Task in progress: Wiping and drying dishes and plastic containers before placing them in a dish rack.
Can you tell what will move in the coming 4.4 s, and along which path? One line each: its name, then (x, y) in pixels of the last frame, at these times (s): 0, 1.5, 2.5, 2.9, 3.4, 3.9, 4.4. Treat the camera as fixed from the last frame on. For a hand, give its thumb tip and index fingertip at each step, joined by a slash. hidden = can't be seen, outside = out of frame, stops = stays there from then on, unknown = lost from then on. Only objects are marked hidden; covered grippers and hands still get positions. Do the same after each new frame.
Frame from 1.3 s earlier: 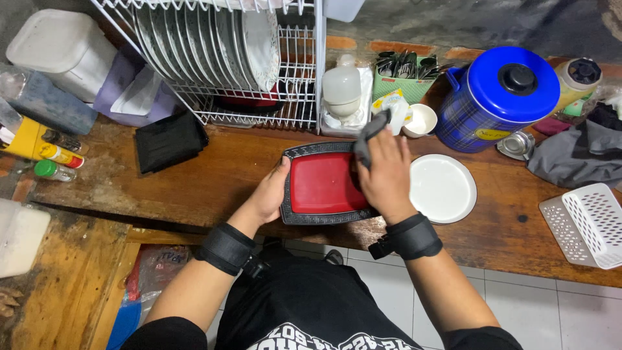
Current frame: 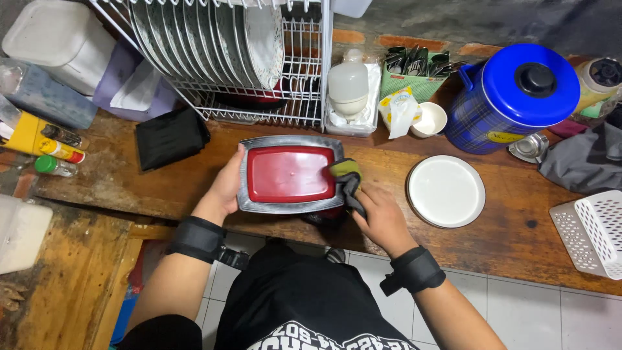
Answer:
green and grey cloth: (348, 183) (336, 184) (318, 188) (330, 176) (390, 162) (360, 149) (381, 179)
red and black rectangular dish: (291, 175) (241, 102) (250, 98) stops
red and black rectangular dish: (326, 216) (326, 216) (332, 193) (326, 189) (349, 184) (329, 179) (326, 148)
left hand: (240, 146)/(268, 152) (225, 95)/(218, 87) (262, 156)/(267, 149) (293, 176)/(292, 171) (320, 168)/(329, 174) (310, 173)/(321, 177) (294, 163)/(314, 163)
right hand: (356, 213)/(355, 192) (313, 213)/(327, 193) (303, 220)/(308, 200) (328, 198)/(331, 180) (364, 174)/(371, 161) (334, 188)/(334, 171) (385, 161)/(383, 156)

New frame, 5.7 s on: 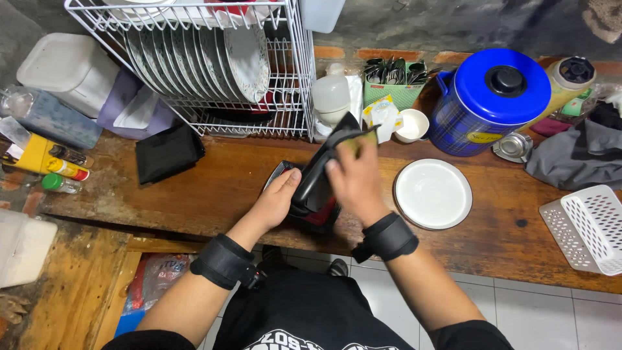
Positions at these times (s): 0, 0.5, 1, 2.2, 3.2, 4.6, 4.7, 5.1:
green and grey cloth: (352, 142) (323, 187) (368, 152) (312, 185) (316, 172) (339, 198) stops
red and black rectangular dish: (325, 165) (300, 139) (310, 172) (307, 153) (328, 202) (233, 134) (232, 129) (232, 115)
left hand: (298, 174)/(313, 180) (249, 145)/(278, 143) (264, 164)/(285, 169) (240, 152)/(274, 145) (267, 170)/(293, 168) (198, 135)/(215, 133) (197, 125)/(214, 122) (203, 107)/(208, 108)
right hand: (331, 165)/(338, 145) (313, 217)/(312, 210) (365, 160)/(368, 148) (296, 222)/(294, 206) (295, 205)/(278, 183) (316, 206)/(314, 199) stops

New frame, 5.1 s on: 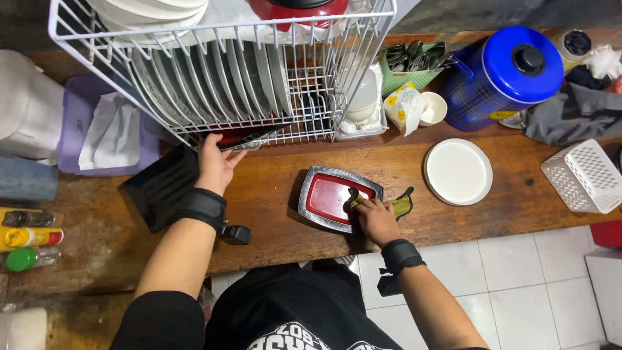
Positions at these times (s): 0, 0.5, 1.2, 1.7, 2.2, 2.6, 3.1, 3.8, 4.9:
green and grey cloth: (381, 204) (381, 206) (379, 215) (427, 172) (459, 166) (405, 216) (427, 168) (406, 214) (435, 209)
red and black rectangular dish: (339, 199) (339, 199) (342, 201) (377, 206) (393, 194) (379, 181) (376, 195) (354, 176) (371, 181)
left hand: (220, 134)/(219, 131) (223, 138)/(203, 124) (309, 177)/(311, 174) (381, 193)/(368, 195) (384, 183)/(383, 184) (363, 179)/(381, 186) (370, 201)/(374, 204) (335, 193)/(351, 187) (344, 192)/(344, 189)
right hand: (361, 217)/(357, 207) (359, 219)/(356, 206) (354, 241)/(353, 222) (421, 187)/(429, 172) (434, 190)/(434, 166) (398, 260)/(386, 251) (436, 180)/(428, 166) (410, 244)/(400, 237) (429, 193)/(424, 179)

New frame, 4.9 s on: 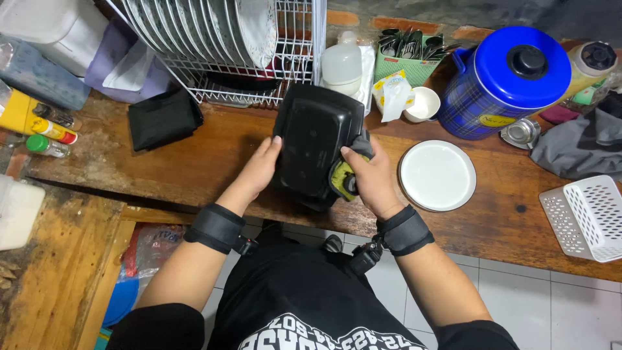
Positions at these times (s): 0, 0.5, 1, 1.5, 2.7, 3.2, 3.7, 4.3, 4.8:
green and grey cloth: (350, 170) (321, 172) (372, 145) (331, 154) (283, 165) (285, 144) (301, 179) (305, 177) (313, 182)
red and black rectangular dish: (316, 143) (311, 140) (316, 148) (340, 172) (291, 164) (236, 115) (234, 80) (240, 80) (240, 80)
left hand: (277, 140)/(285, 143) (262, 127)/(285, 129) (270, 131)/(285, 129) (292, 144)/(313, 150) (252, 146)/(262, 146) (194, 115)/(200, 107) (196, 72)/(199, 67) (243, 110)/(247, 110) (274, 152)/(271, 147)
right hand: (344, 150)/(347, 138) (310, 195)/(306, 175) (370, 141)/(385, 137) (309, 168)/(314, 146) (274, 192)/(258, 182) (294, 166)/(292, 154) (299, 196)/(303, 183) (291, 202)/(299, 179) (295, 204)/(296, 186)

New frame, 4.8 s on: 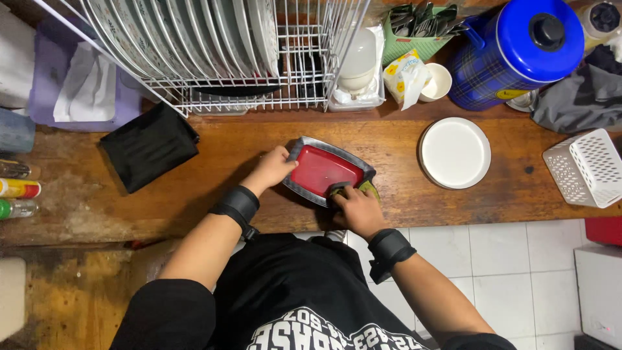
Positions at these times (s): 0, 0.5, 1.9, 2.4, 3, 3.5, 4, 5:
green and grey cloth: (352, 192) (375, 169) (379, 189) (429, 153) (397, 186) (407, 182) (374, 185) (407, 156)
red and black rectangular dish: (328, 173) (354, 172) (402, 176) (396, 189) (399, 188) (389, 207) (380, 184) (381, 189)
left hand: (296, 164)/(289, 159) (305, 151)/(313, 143) (334, 161)/(348, 155) (343, 167)/(347, 161) (343, 174)/(345, 158) (328, 177)/(334, 189) (337, 167)/(348, 170) (335, 166)/(350, 170)
right hand: (338, 217)/(335, 198) (382, 196)/(376, 174) (377, 223)/(362, 204) (417, 174)/(421, 155) (392, 223)/(387, 208) (399, 199)/(407, 177) (369, 238)/(366, 210) (404, 167)/(410, 143)

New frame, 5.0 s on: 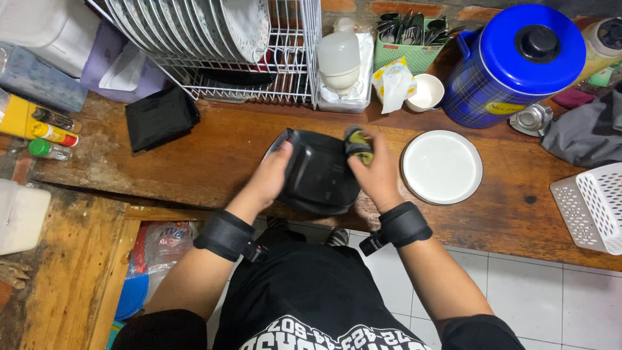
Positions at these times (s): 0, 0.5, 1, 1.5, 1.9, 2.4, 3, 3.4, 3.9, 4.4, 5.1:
green and grey cloth: (359, 146) (333, 146) (324, 175) (301, 169) (275, 140) (301, 172) (349, 190) (382, 191) (383, 169) (350, 158) (351, 159)
red and black rectangular dish: (319, 170) (297, 161) (293, 154) (256, 121) (246, 96) (230, 80) (236, 73) stops
red and black rectangular dish: (281, 153) (281, 153) (281, 153) (281, 153) (281, 153) (281, 153) (297, 156) (308, 164) (319, 145) (323, 176) (329, 177)
left hand: (283, 143)/(305, 153) (272, 146)/(283, 149) (244, 157)/(254, 157) (195, 120)/(210, 92) (210, 104)/(216, 98) (215, 85)/(215, 80) (278, 174)/(288, 173) (284, 193)/(296, 182) (300, 167)/(297, 160) (314, 164)/(315, 166) (319, 163)/(319, 165)
right hand: (354, 156)/(364, 133) (336, 179)/(334, 156) (350, 142)/(322, 151) (306, 142)/(306, 139) (287, 118)/(283, 122) (315, 159)/(315, 162) (373, 178)/(367, 178) (402, 176)/(399, 175) (404, 165)/(392, 150) (348, 149)/(358, 138) (352, 150)/(355, 130)

